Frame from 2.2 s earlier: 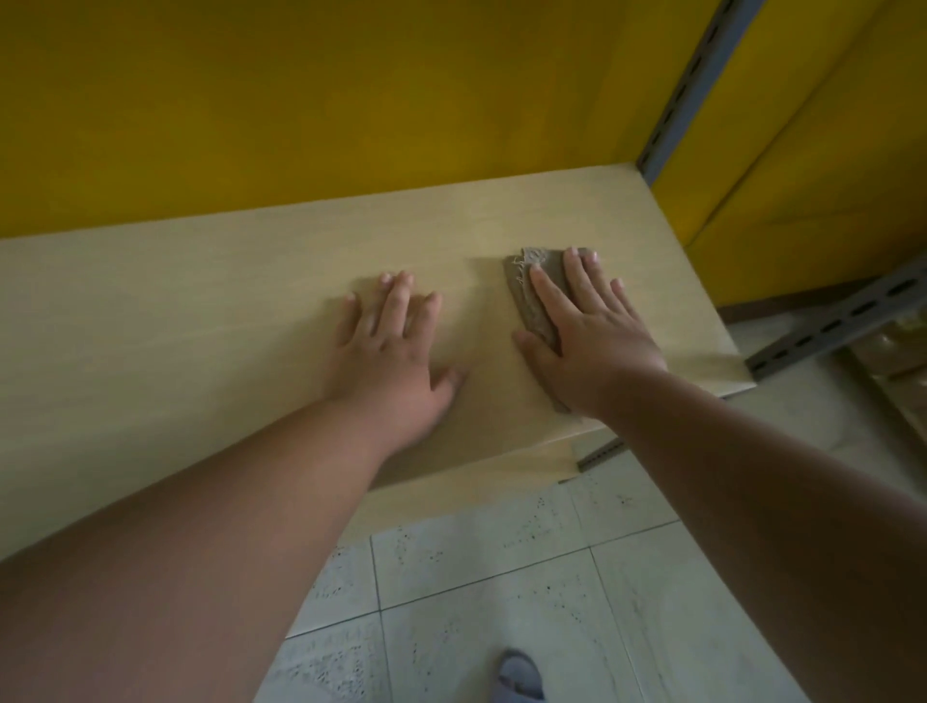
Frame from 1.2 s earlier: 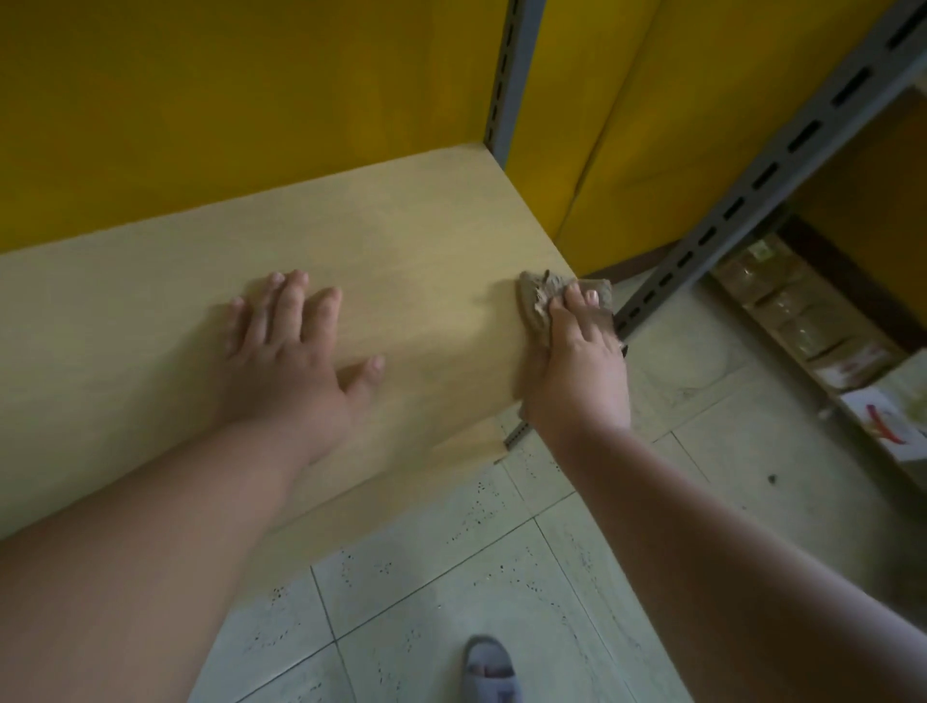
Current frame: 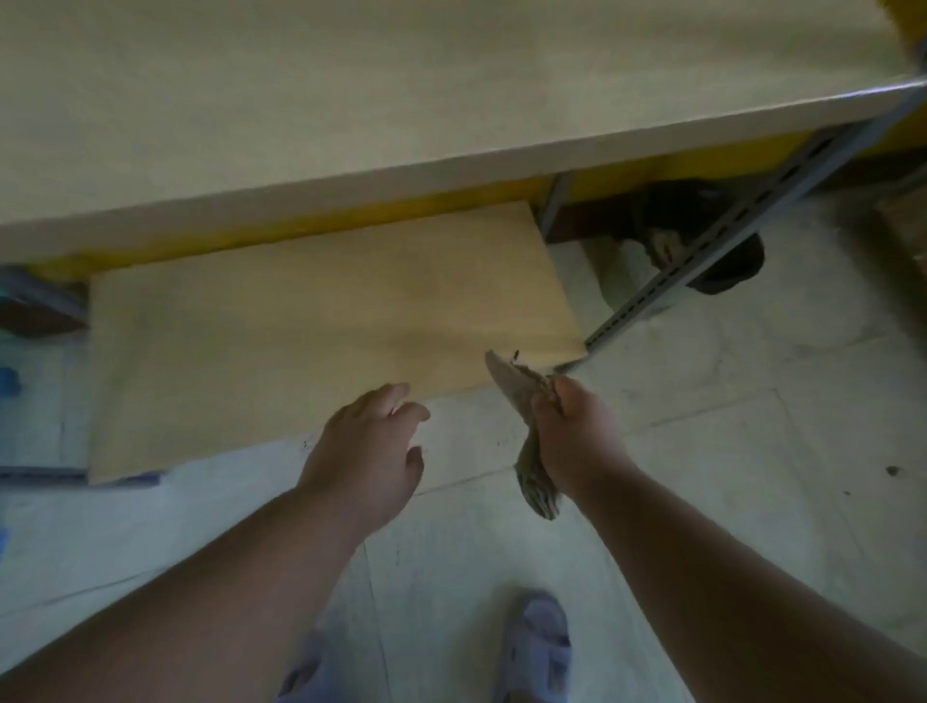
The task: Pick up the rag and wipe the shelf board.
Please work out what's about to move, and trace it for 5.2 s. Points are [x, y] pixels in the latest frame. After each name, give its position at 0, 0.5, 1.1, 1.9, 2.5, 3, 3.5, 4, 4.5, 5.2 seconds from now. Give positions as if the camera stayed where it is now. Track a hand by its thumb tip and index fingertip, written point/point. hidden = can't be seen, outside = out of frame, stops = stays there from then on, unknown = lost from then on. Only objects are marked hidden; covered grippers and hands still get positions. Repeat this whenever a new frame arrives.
gray-brown rag: [535, 428] [532, 316] [533, 321] [535, 295] [510, 248] [513, 219] [425, 250] [404, 228] [235, 266] [132, 288]
left hand: [419, 441]/[427, 403] [447, 352]/[443, 314] [447, 350]/[442, 316] [446, 349]/[441, 317] [449, 341]/[435, 300] [451, 341]/[433, 297] [443, 344]/[427, 300] [280, 388]/[250, 354] [206, 404]/[162, 375] [219, 410]/[159, 372]
right hand: [545, 392]/[530, 406] [528, 332]/[536, 301] [525, 324]/[532, 297] [523, 297]/[532, 271] [500, 260]/[512, 236] [513, 234]/[511, 208] [436, 263]/[424, 239] [394, 250]/[401, 221] [252, 284]/[227, 255] [137, 326]/[128, 277]

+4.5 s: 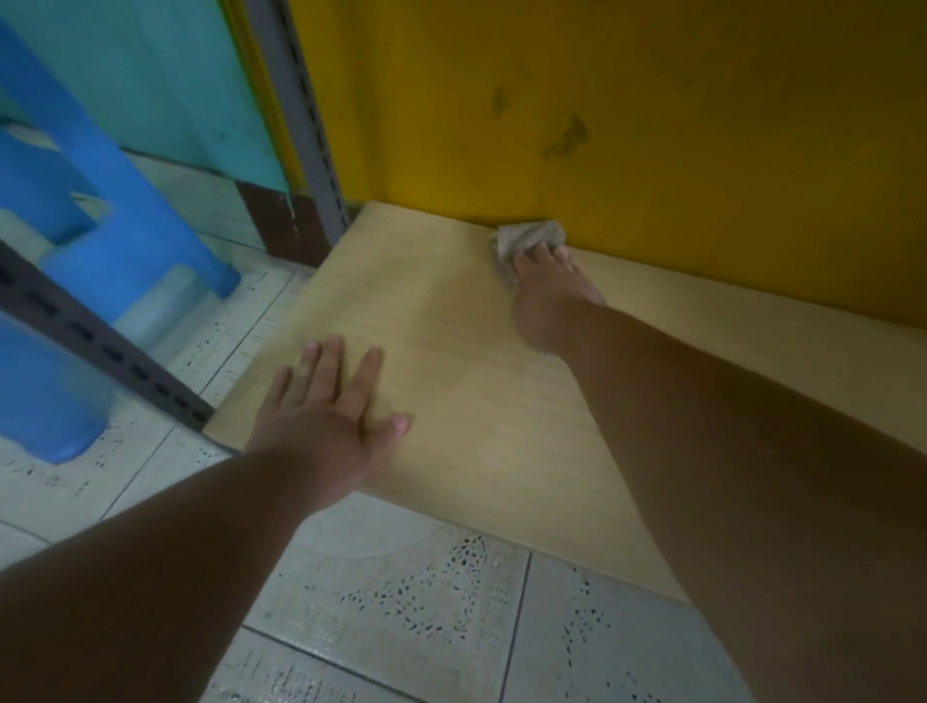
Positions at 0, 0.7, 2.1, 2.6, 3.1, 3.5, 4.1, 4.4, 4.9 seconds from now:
gray-brown rag: [527, 254] [401, 226] [375, 332] [327, 371] [409, 412] [353, 352] [464, 360] [592, 387] [632, 420]
left hand: [402, 408]/[374, 336] [413, 429]/[375, 330] [417, 350]/[385, 301] [358, 391]/[340, 329] [432, 430]/[410, 365] [409, 379]/[378, 311] [518, 411]/[491, 332] [643, 439]/[629, 365] [669, 459]/[656, 383]
right hand: [533, 285]/[524, 238] [378, 269]/[403, 215] [471, 371]/[517, 294] [482, 377]/[521, 306] [575, 434]/[584, 379] [562, 438]/[591, 376] [602, 442]/[638, 384] [690, 461]/[723, 417] [749, 474]/[768, 425]

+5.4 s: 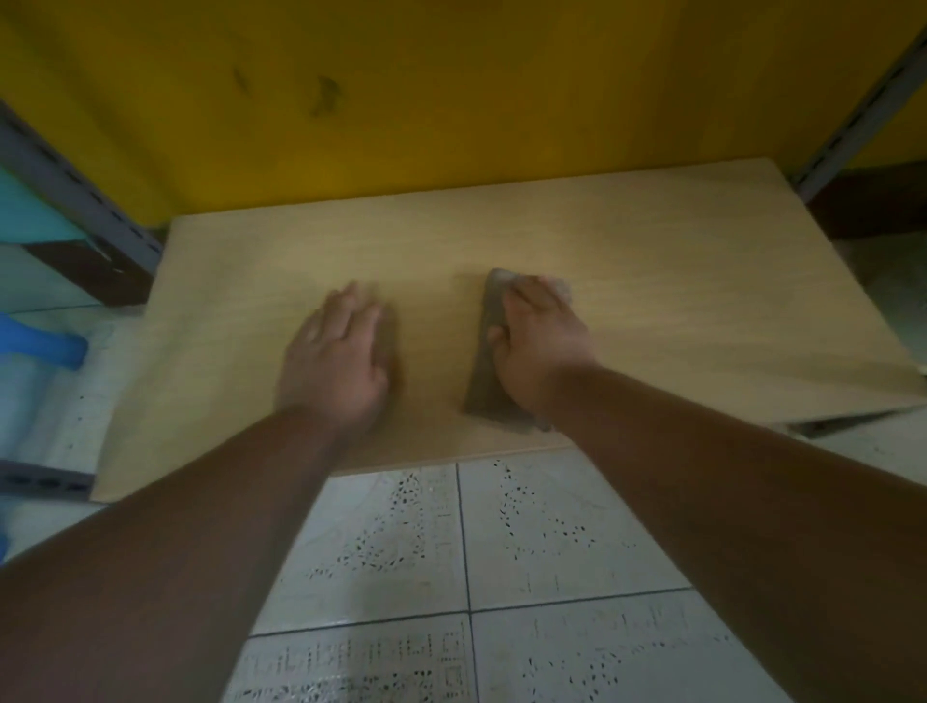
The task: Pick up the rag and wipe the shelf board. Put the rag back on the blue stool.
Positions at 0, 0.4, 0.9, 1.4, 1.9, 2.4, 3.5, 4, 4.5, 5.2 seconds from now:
gray-brown rag: [510, 342] [428, 325] [410, 343] [578, 323] [603, 284] [680, 336] [754, 259] [870, 345] [761, 385] outside
left hand: [381, 344]/[371, 290] [341, 372]/[302, 317] [338, 368]/[304, 315] [378, 369]/[350, 319] [484, 349]/[462, 305] [519, 357]/[496, 314] [647, 332]/[629, 290] [641, 335]/[628, 298] [604, 370]/[622, 362] outside/[353, 684]
right hand: [501, 320]/[513, 281] [378, 355]/[396, 289] [371, 373]/[381, 318] [544, 349]/[563, 296] [579, 290]/[591, 248] [628, 361]/[672, 303] [733, 259]/[749, 224] [852, 345]/[899, 318] [765, 390]/[758, 366] outside/[432, 615]

